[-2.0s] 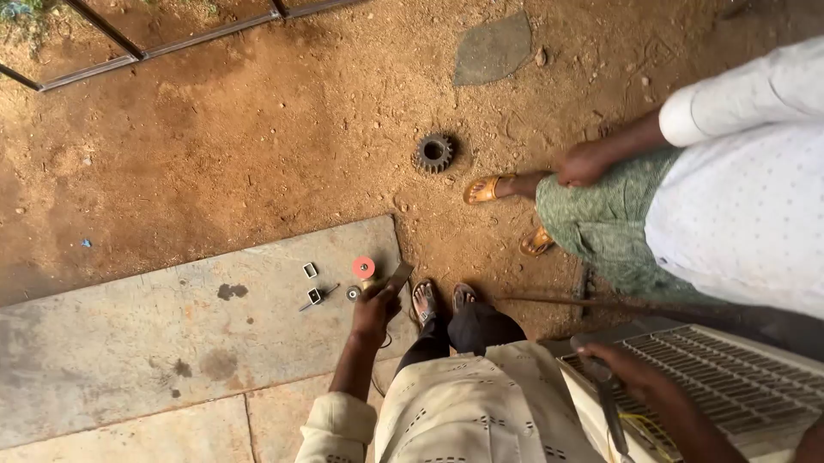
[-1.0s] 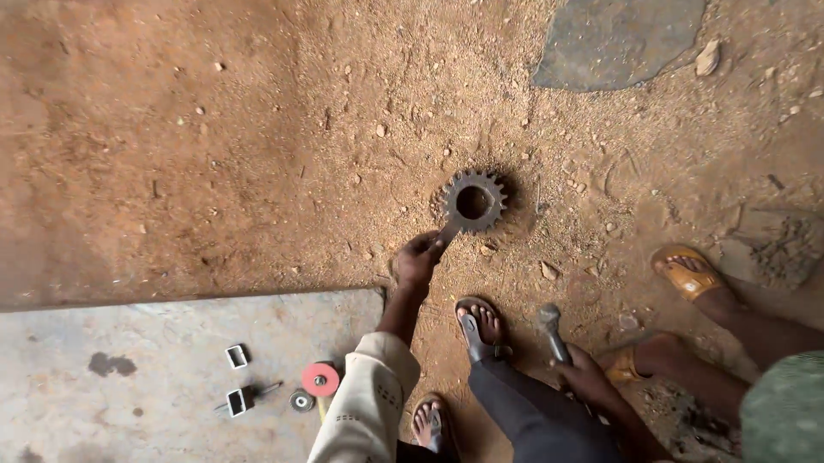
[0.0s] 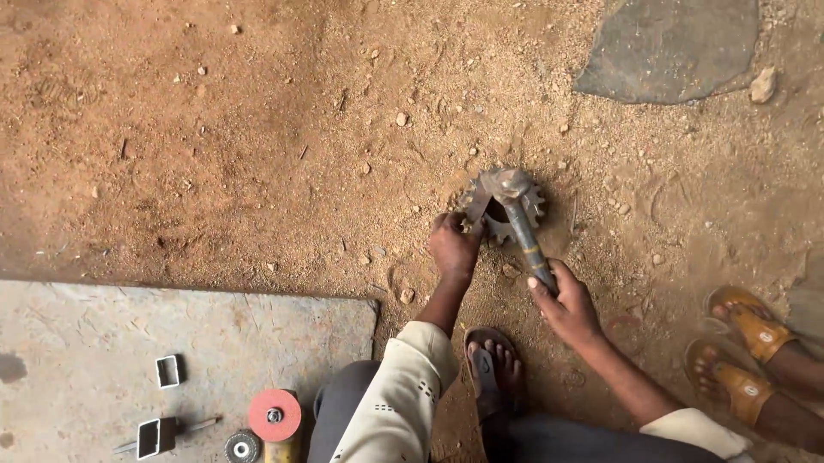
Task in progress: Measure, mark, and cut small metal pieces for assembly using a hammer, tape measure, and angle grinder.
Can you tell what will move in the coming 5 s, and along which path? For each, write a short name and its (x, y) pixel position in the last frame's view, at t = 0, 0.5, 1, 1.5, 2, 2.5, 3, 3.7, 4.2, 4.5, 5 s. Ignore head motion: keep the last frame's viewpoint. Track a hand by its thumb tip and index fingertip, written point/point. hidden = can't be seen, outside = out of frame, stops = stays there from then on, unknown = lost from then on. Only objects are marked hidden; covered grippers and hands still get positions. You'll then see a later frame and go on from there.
steel hammer with grey handle: (523, 229) (530, 212) (520, 215) (519, 220) (527, 248) (535, 257) (679, 227) (714, 252) (646, 188) (550, 208) (546, 249)
small flat metal strip: (478, 203) (476, 197) (474, 203) (470, 207) (468, 200) (481, 198) (481, 199) (481, 201) (483, 198) (491, 189) (478, 194)
left hand: (479, 222)/(464, 218) (480, 230)/(464, 225) (478, 228)/(466, 226) (477, 227)/(461, 223) (465, 222)/(457, 222) (481, 216)/(469, 206) (487, 218)/(467, 217) (489, 220)/(473, 227) (493, 217)/(473, 225) (496, 203)/(474, 216) (494, 212)/(470, 218)
right hand: (530, 285)/(534, 273) (535, 264)/(537, 268) (531, 260)/(535, 268) (534, 263)/(534, 271) (539, 292)/(544, 307) (539, 296)/(539, 307) (601, 264)/(587, 260) (604, 253)/(593, 240) (598, 251)/(587, 256) (558, 251)/(561, 264) (554, 289)/(564, 300)

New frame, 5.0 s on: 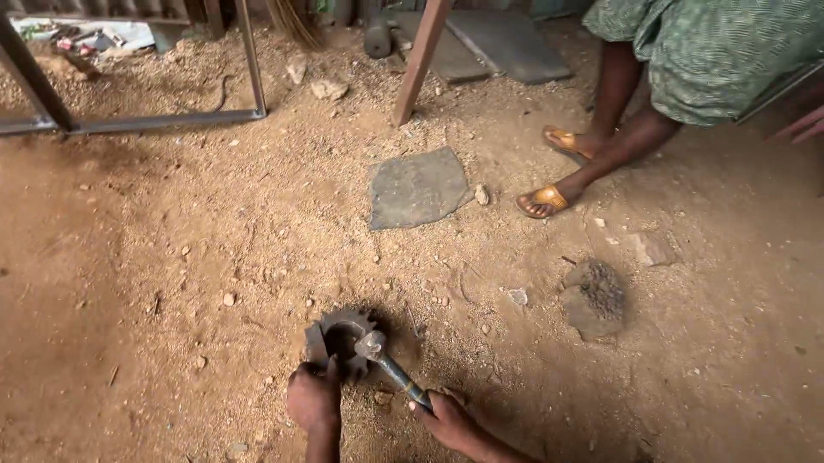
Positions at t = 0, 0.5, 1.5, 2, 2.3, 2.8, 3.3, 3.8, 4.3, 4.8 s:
steel hammer with grey handle: (394, 372) (397, 377) (433, 348) (484, 296) (366, 338) (367, 340) (404, 373) (391, 346) (364, 328) (369, 335)
left hand: (337, 357)/(317, 372) (336, 362)/(319, 376) (335, 359)/(317, 376) (339, 359)/(316, 374) (338, 368)/(310, 375) (336, 366)/(306, 374) (313, 358)/(313, 374) stops
right hand: (414, 406)/(426, 413) (415, 417)/(424, 424) (393, 356)/(398, 351) (406, 333)/(417, 333) (398, 387)/(398, 374) (401, 382)/(401, 372) (425, 425)/(426, 418) (410, 400)/(417, 395) (395, 383)/(395, 371) (397, 386)/(398, 374)

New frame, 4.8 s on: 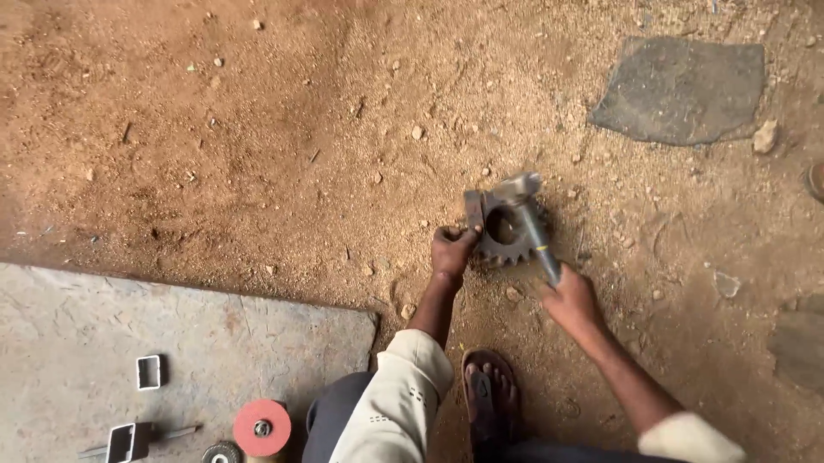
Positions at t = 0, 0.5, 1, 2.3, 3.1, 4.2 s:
steel hammer with grey handle: (533, 226) (540, 276) (718, 333) (542, 280) (599, 288) (577, 312)
small flat metal strip: (474, 211) (480, 212) (483, 222) (480, 220) (503, 241) (516, 241)
left hand: (476, 230)/(461, 232) (478, 232)/(469, 224) (478, 239)/(458, 244) (489, 244)/(466, 237) (502, 263)/(488, 249) (515, 260)/(494, 239)
right hand: (542, 287)/(548, 277) (550, 336)/(553, 334) (583, 263)/(597, 273) (549, 339)/(556, 334) (573, 346)/(581, 345) (553, 366)/(559, 368)

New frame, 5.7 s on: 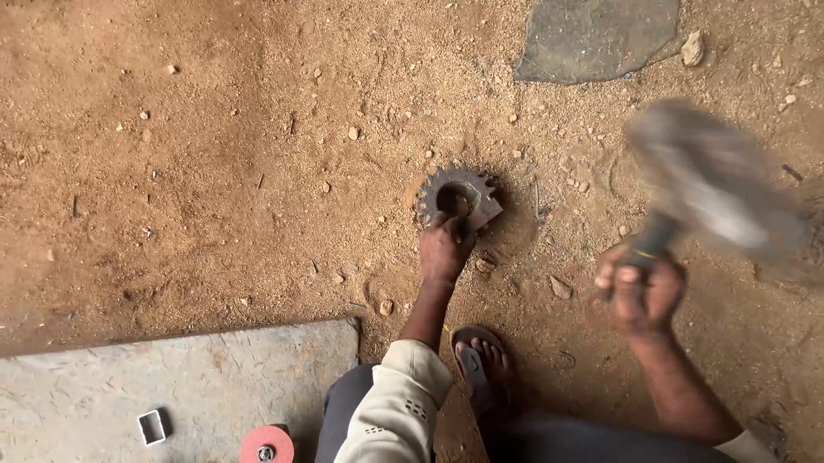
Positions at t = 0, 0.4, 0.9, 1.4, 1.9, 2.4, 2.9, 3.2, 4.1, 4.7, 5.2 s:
steel hammer with grey handle: (676, 216) (523, 235) (696, 262) (601, 201) (541, 241) (543, 291) (540, 274) (647, 276) (508, 244) (540, 286) (546, 274)
small flat metal strip: (482, 215) (478, 216) (485, 220) (489, 221) (489, 219) (490, 223) (491, 215) (490, 216) (478, 224) (476, 216) (500, 246)
left hand: (472, 237)/(462, 219) (481, 241)/(472, 213) (477, 245)/(464, 226) (481, 246)/(466, 228) (483, 246)/(469, 231) (476, 231)/(474, 230) (480, 237)/(469, 224) (480, 238)/(467, 223) (476, 236)/(461, 225) (466, 229)/(455, 226) (479, 269)/(478, 261)
right hand: (630, 270)/(612, 270) (541, 283)/(546, 291) (607, 278)/(594, 268) (596, 263)/(585, 267) (547, 288)/(548, 306) (543, 318)/(550, 335) (549, 314)/(550, 328) (598, 300)/(584, 292) (530, 291)/(536, 298) (542, 333)/(538, 323) (504, 238)/(502, 224)

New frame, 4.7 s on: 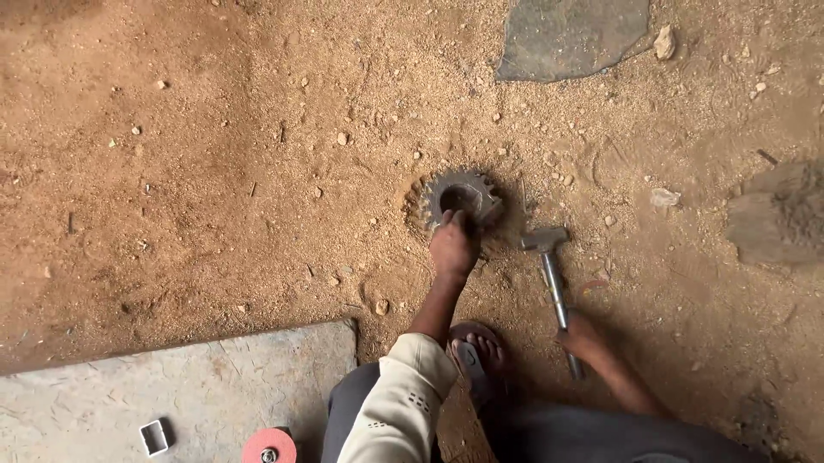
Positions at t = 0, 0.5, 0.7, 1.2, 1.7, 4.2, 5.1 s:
steel hammer with grey handle: (555, 286) (563, 267) (567, 259) (575, 240) stops
small flat metal strip: (488, 215) (512, 245) (494, 263) (432, 326) outside hidden hidden
left hand: (478, 228)/(467, 226) (492, 266)/(491, 259) (483, 289)/(483, 279) (425, 372)/(422, 356) (249, 458)/outside unknown
right hand: (557, 332)/(553, 322) (517, 237)/(514, 222) (487, 214)/(480, 199) (475, 299)/(464, 276) (508, 250)/(493, 231) outside outside

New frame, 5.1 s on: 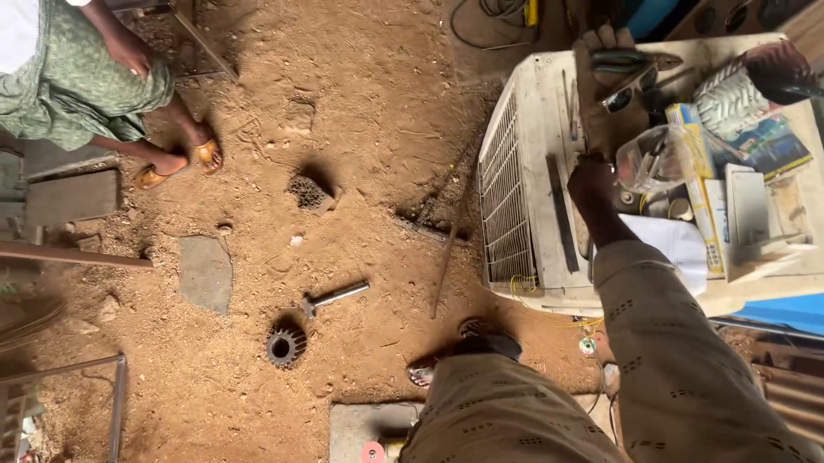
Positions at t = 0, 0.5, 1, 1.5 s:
right hand: (575, 166)/(583, 159) (546, 173)/(547, 158) (518, 338)/(524, 345) (483, 430)/(477, 425)

